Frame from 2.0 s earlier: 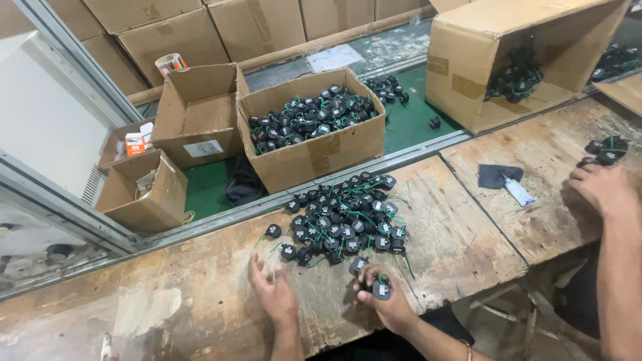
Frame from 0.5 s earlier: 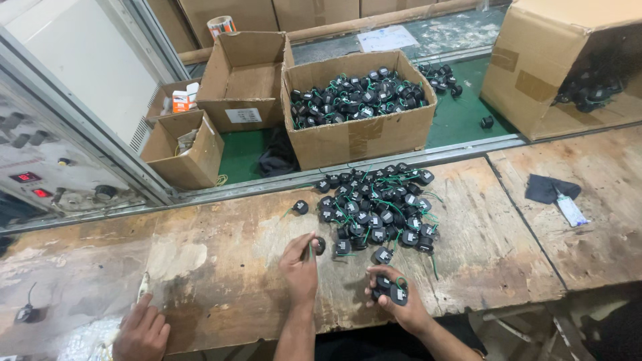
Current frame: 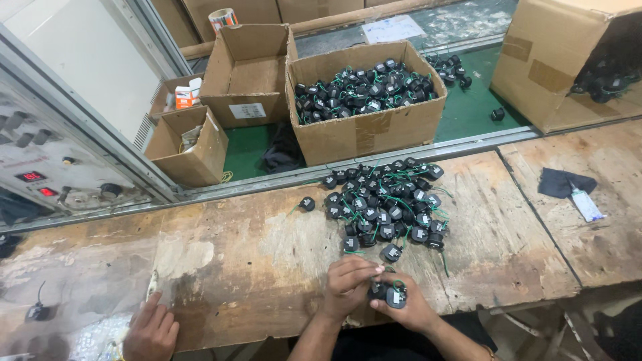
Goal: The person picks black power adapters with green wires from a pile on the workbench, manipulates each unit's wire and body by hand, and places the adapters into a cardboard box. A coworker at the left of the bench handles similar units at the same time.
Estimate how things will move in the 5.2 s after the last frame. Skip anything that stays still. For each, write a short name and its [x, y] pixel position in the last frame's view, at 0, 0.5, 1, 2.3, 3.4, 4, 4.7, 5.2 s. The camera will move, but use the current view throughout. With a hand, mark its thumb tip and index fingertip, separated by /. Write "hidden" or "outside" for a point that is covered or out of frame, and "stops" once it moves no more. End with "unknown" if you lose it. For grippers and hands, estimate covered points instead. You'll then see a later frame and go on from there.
black adapter with green wire: [396, 297] [391, 303] [402, 293] [402, 290] [419, 273] [414, 280] [433, 269] [428, 274]
black adapter with green wire: [378, 290] [372, 295] [387, 282] [383, 286] [407, 261] [401, 267] [423, 261] [421, 260]
black adapter with green wire: [350, 244] [350, 244] [350, 244] [350, 244] [363, 268] [385, 274] [409, 276] [405, 266]
black adapter with green wire: [306, 204] [306, 204] [306, 204] [306, 204] [306, 204] [306, 204] [314, 203] [387, 269]
left hand: [374, 273]/[380, 269] [377, 283]/[369, 275] [388, 286]/[388, 277] [366, 270]/[362, 260] [364, 256]/[366, 250] [383, 273]/[374, 267] [318, 198]/[314, 191] [392, 254]/[397, 252]
right hand: [374, 305]/[379, 281] [373, 308]/[371, 280] [381, 299]/[383, 276] [377, 301]/[377, 277] [407, 276]/[397, 256] [390, 284]/[391, 254] [427, 272]/[411, 258] [417, 278]/[410, 251]

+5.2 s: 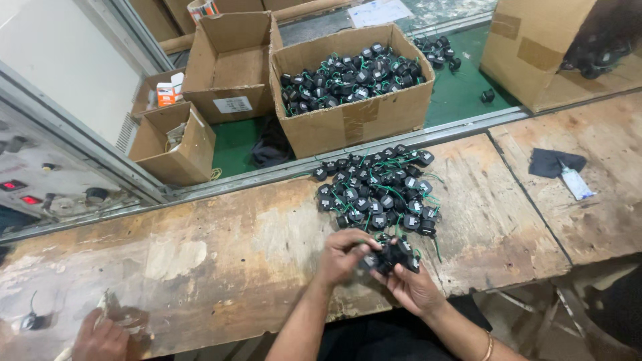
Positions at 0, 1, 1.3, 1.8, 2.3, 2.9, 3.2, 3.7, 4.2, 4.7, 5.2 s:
black adapter with green wire: [409, 263] [389, 263] [376, 130] hidden hidden hidden hidden hidden hidden hidden hidden
black adapter with green wire: [401, 250] [384, 248] [371, 121] hidden hidden hidden hidden hidden hidden hidden hidden
black adapter with green wire: [387, 257] [365, 243] [358, 119] hidden hidden hidden hidden hidden hidden hidden hidden
black adapter with green wire: [371, 260] [352, 260] [350, 134] hidden hidden hidden hidden hidden hidden hidden hidden
black adapter with green wire: hidden hidden hidden hidden [313, 221] [373, 273] [388, 267] [371, 265] [373, 271] [376, 282] [386, 278]
left hand: [371, 247]/[376, 244] [349, 243]/[339, 238] [319, 219]/[310, 214] [327, 215]/[321, 201] [304, 218]/[301, 212] [368, 252]/[371, 248] [364, 248]/[369, 243] [362, 249]/[371, 242] [375, 264]/[370, 248] [351, 242]/[343, 226] [316, 222]/[312, 213]
right hand: [398, 267]/[392, 242] [364, 269]/[376, 239] [357, 131]/[368, 100] [327, 83]/[327, 73] [360, 292]/[357, 289] [367, 286]/[366, 263] [371, 273]/[378, 256] [369, 276]/[367, 254] [371, 284]/[369, 263] [364, 288]/[365, 270] [371, 285]/[372, 261]

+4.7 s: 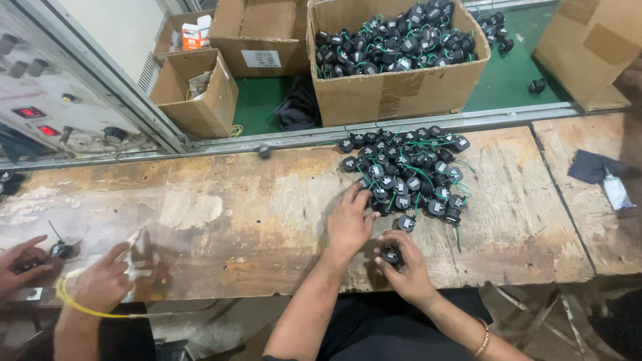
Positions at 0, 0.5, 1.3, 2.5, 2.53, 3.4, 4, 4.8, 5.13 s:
black adapter with green wire: [391, 256] [401, 253] [405, 253] [392, 248] [391, 248] [399, 245] [412, 247] [422, 254] [415, 253]
black adapter with green wire: hidden [363, 190] [343, 192] hidden hidden hidden hidden hidden hidden
black adapter with green wire: hidden [355, 207] [355, 207] [345, 205] [349, 208] [395, 237] [411, 241] [412, 240] [405, 238]
black adapter with green wire: hidden hidden hidden hidden hidden [377, 193] [377, 193] [372, 210] [366, 214]
left hand: [371, 213]/[365, 196] [337, 189]/[334, 179] [339, 189]/[341, 182] [353, 206]/[349, 195] [352, 206]/[351, 198] [388, 227]/[394, 220] [369, 195]/[365, 197] [368, 200]/[344, 174] [382, 209]/[381, 198]
right hand: [378, 260]/[383, 243] [385, 259]/[389, 235] [388, 258]/[392, 236] [380, 256]/[386, 234] [380, 256]/[386, 233] [391, 252]/[390, 233] [390, 251]/[400, 240] [397, 250]/[407, 222] [390, 249]/[398, 219]

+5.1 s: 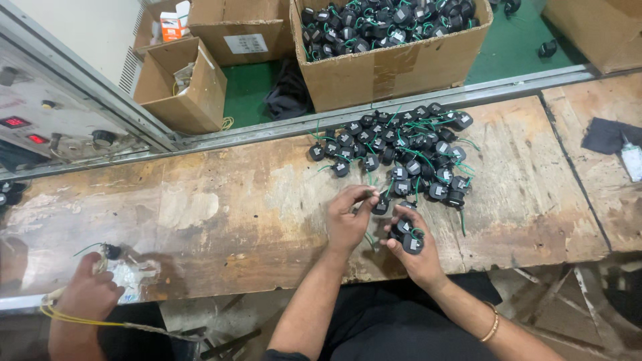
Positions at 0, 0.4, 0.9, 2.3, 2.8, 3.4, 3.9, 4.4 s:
black adapter with green wire: [412, 244] [408, 244] [405, 246] [423, 236] [423, 247] [431, 237] [429, 234] [422, 234]
black adapter with green wire: [402, 229] [394, 235] [389, 236] [411, 222] [411, 233] [421, 225] [423, 220] [416, 219]
black adapter with green wire: [358, 208] [379, 223] [375, 225] [393, 232] [390, 236] [401, 236] [405, 229] [403, 228]
black adapter with green wire: [381, 206] hidden hidden hidden hidden [365, 194] [395, 235] [395, 236]
left hand: [376, 199]/[375, 189] [392, 219]/[393, 211] [392, 229]/[383, 218] [385, 217]/[392, 210] [389, 227]/[382, 218] [366, 198]/[361, 188] [390, 241]/[390, 236] [390, 246]/[401, 241]
right hand: [387, 242]/[394, 209] [381, 245]/[388, 221] [382, 245]/[392, 225] [402, 241]/[399, 215] [395, 249]/[405, 222] [415, 244]/[407, 221] [412, 239]/[415, 214] [408, 238]/[404, 214]

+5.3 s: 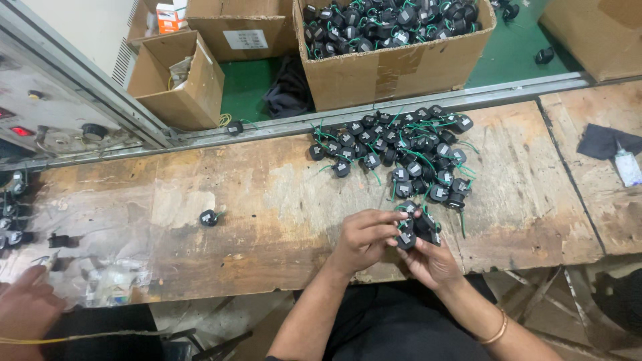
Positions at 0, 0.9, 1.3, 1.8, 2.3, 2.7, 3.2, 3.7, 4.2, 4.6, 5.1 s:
black adapter with green wire: [431, 236] [424, 246] [476, 128] hidden hidden hidden hidden hidden hidden hidden hidden
black adapter with green wire: [424, 223] [415, 230] [484, 109] hidden hidden hidden hidden hidden hidden hidden hidden
black adapter with green wire: [405, 226] [391, 230] [451, 98] hidden hidden hidden hidden hidden hidden hidden hidden
black adapter with green wire: [405, 240] [388, 249] [434, 112] hidden hidden hidden hidden hidden hidden hidden hidden
black adapter with green wire: hidden [407, 189] [407, 189] [407, 189] [407, 189] [407, 189] [407, 189] [423, 233] [432, 234] [425, 239] [420, 240]
left hand: [399, 240]/[395, 231] [382, 212]/[374, 211] [369, 205]/[362, 205] [366, 197]/[359, 193] [382, 210]/[375, 186] [387, 183]/[392, 174] [389, 199]/[394, 186] [432, 231]/[432, 221] [432, 235]/[432, 231] [420, 222]/[414, 213] [421, 230]/[426, 224]
right hand: [417, 241]/[416, 215] [400, 254]/[405, 218] [439, 124]/[482, 94] [372, 132]/[368, 124] [404, 257]/[401, 251] [411, 258]/[409, 254] [414, 257]/[412, 253] [411, 253]/[419, 222] [419, 243]/[424, 222] [413, 248]/[417, 227] [412, 250]/[415, 233]

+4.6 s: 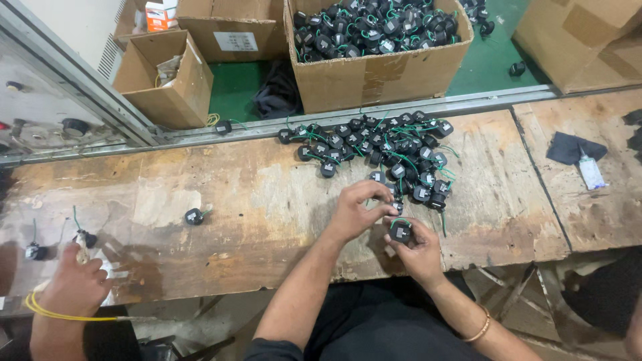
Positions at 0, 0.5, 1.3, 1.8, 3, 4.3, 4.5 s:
black adapter with green wire: [376, 178] [376, 178] [376, 178] [376, 178] [358, 190] [403, 225] [398, 229]
left hand: [394, 210]/[389, 201] [395, 218]/[400, 213] [403, 229]/[400, 219] [396, 236]/[398, 229] [357, 176]/[358, 163] [401, 226]/[406, 217] [404, 223]/[401, 214]
right hand: [389, 238]/[393, 218] [388, 240]/[392, 224] [386, 242]/[392, 226] [386, 241]/[391, 227] [389, 239]/[397, 206] [394, 233]/[398, 219] [390, 236]/[395, 217]

